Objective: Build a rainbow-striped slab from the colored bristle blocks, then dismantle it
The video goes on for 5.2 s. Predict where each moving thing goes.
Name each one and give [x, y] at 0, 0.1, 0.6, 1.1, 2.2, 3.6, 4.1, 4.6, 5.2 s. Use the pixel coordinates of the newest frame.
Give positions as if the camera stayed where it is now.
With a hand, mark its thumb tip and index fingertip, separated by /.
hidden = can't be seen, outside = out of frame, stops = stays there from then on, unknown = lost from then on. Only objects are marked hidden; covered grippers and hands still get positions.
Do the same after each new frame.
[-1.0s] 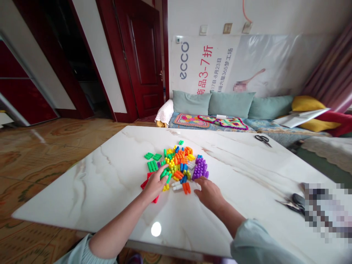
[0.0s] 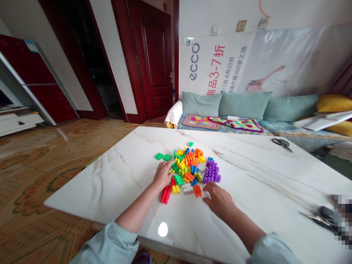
small purple bristle block: hidden hidden hidden [178, 173] [216, 187] [219, 178] stops
small orange bristle block: [197, 191] [197, 191] [197, 191] [197, 191] [197, 191] [202, 192] [225, 162] [220, 164] [219, 164]
left hand: [171, 173]/[175, 162] [171, 172]/[175, 163] [168, 173]/[176, 165] [184, 175]/[184, 172] [179, 175]/[180, 174] [184, 191]/[190, 177] [185, 191]/[191, 177] [185, 191]/[191, 177] [192, 197]/[196, 181]
right hand: [206, 198]/[203, 192] [206, 198]/[203, 192] [205, 199]/[203, 193] [199, 190]/[196, 184] [220, 186]/[215, 185] [203, 193]/[200, 189] [225, 163]/[224, 162] [222, 164]/[218, 163] [219, 162]/[216, 158]

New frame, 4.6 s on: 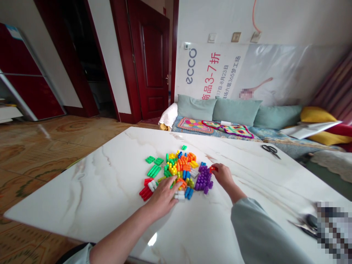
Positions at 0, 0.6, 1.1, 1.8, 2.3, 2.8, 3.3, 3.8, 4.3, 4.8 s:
blue bristle block: [203, 164] [203, 164] [203, 164] [201, 163] [178, 153] [178, 156] stops
orange bristle block: hidden hidden [184, 165] [184, 165] [184, 165] [184, 165] [184, 165] [192, 167] [196, 185] [189, 216]
orange bristle block: hidden hidden [187, 168] [187, 168] [187, 168] [187, 168] [187, 168] [189, 170] [178, 184] [174, 194]
left hand: [176, 199]/[183, 184] [182, 206]/[188, 188] [183, 173]/[191, 169] [200, 164]/[206, 165] [179, 155]/[181, 152] [173, 157]/[183, 152] [179, 156]/[183, 156] [186, 164]/[187, 164] [185, 184]/[183, 182] [181, 197]/[182, 194]
right hand: [215, 170]/[211, 168] [212, 168]/[208, 164] [187, 219]/[176, 212] [204, 208]/[196, 206] [197, 209]/[190, 211] [188, 217]/[186, 220] [191, 216]/[188, 218] [193, 207]/[190, 212] [199, 189]/[196, 180] [192, 215]/[188, 211]

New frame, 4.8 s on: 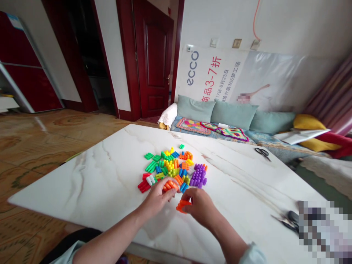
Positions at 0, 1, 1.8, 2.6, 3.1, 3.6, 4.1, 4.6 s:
orange bristle block: [183, 206] [218, 194] [209, 173] stops
orange bristle block: [171, 186] [171, 191] [173, 194] [176, 193] [189, 177] [212, 176] [211, 175] [208, 175]
left hand: [177, 190]/[178, 187] [179, 194]/[179, 190] [180, 197]/[181, 195] [178, 194]/[178, 181] [178, 197]/[178, 178] [177, 197]/[178, 179] [178, 198]/[179, 182] [175, 195]/[180, 184]
right hand: [186, 207]/[183, 203] [219, 197]/[220, 192] [215, 174]/[212, 171] [185, 184]/[184, 180] [196, 180]/[193, 176] [216, 179]/[214, 176] [215, 179]/[212, 174] [213, 178]/[215, 171]

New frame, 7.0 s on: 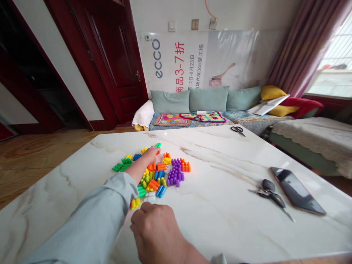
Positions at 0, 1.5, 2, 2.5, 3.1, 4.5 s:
orange bristle block: [167, 155] hidden [161, 153] [158, 149] [143, 184] [186, 172]
orange bristle block: hidden hidden hidden hidden [143, 194] [143, 204]
left hand: [155, 155]/[158, 154] [168, 153]/[164, 151] [161, 156]/[159, 153] [160, 152]/[159, 149] [150, 187]/[152, 188] [146, 193]/[149, 196]
right hand: [135, 228]/[137, 232] [126, 252]/[131, 244] [128, 251]/[131, 246] [141, 229]/[142, 227] [152, 188]/[154, 180] [192, 174]/[191, 170]

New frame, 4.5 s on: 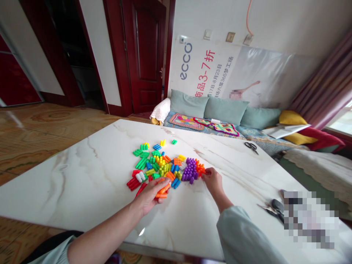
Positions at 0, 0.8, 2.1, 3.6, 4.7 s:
orange bristle block: [164, 188] [164, 189] [169, 185] [174, 189] [200, 176]
orange bristle block: [162, 195] [161, 196] [167, 197] [162, 187] [159, 189]
left hand: [170, 180]/[169, 184] [170, 180]/[169, 184] [173, 186]/[177, 182] [174, 188]/[172, 185] [169, 180]/[166, 179]
right hand: [205, 175]/[204, 172] [200, 176]/[198, 178] [172, 191]/[170, 179] [176, 190]/[173, 189] [205, 180]/[203, 178]

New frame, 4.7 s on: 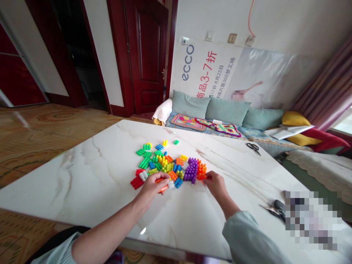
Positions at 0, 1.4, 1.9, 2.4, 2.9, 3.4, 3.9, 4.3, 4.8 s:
orange bristle block: [162, 188] [176, 185] [203, 179] [201, 178] stops
small orange bristle block: [173, 175] [173, 175] [173, 175] [173, 175] [173, 175] [171, 174] [175, 176] [180, 183] [173, 195]
left hand: [172, 179]/[169, 178] [180, 188]/[180, 186] [176, 190]/[178, 187] [175, 190]/[178, 188] [171, 183]/[177, 180] [166, 186]/[176, 181] [174, 179]/[177, 180] [174, 188]/[179, 191] [170, 164]/[176, 156]
right hand: [207, 180]/[205, 178] [179, 187]/[176, 183] [210, 180]/[209, 177] [205, 181]/[205, 182] [199, 188]/[198, 187] [194, 190]/[192, 187] [184, 181]/[183, 175] [184, 186]/[182, 185] [177, 196]/[176, 196]

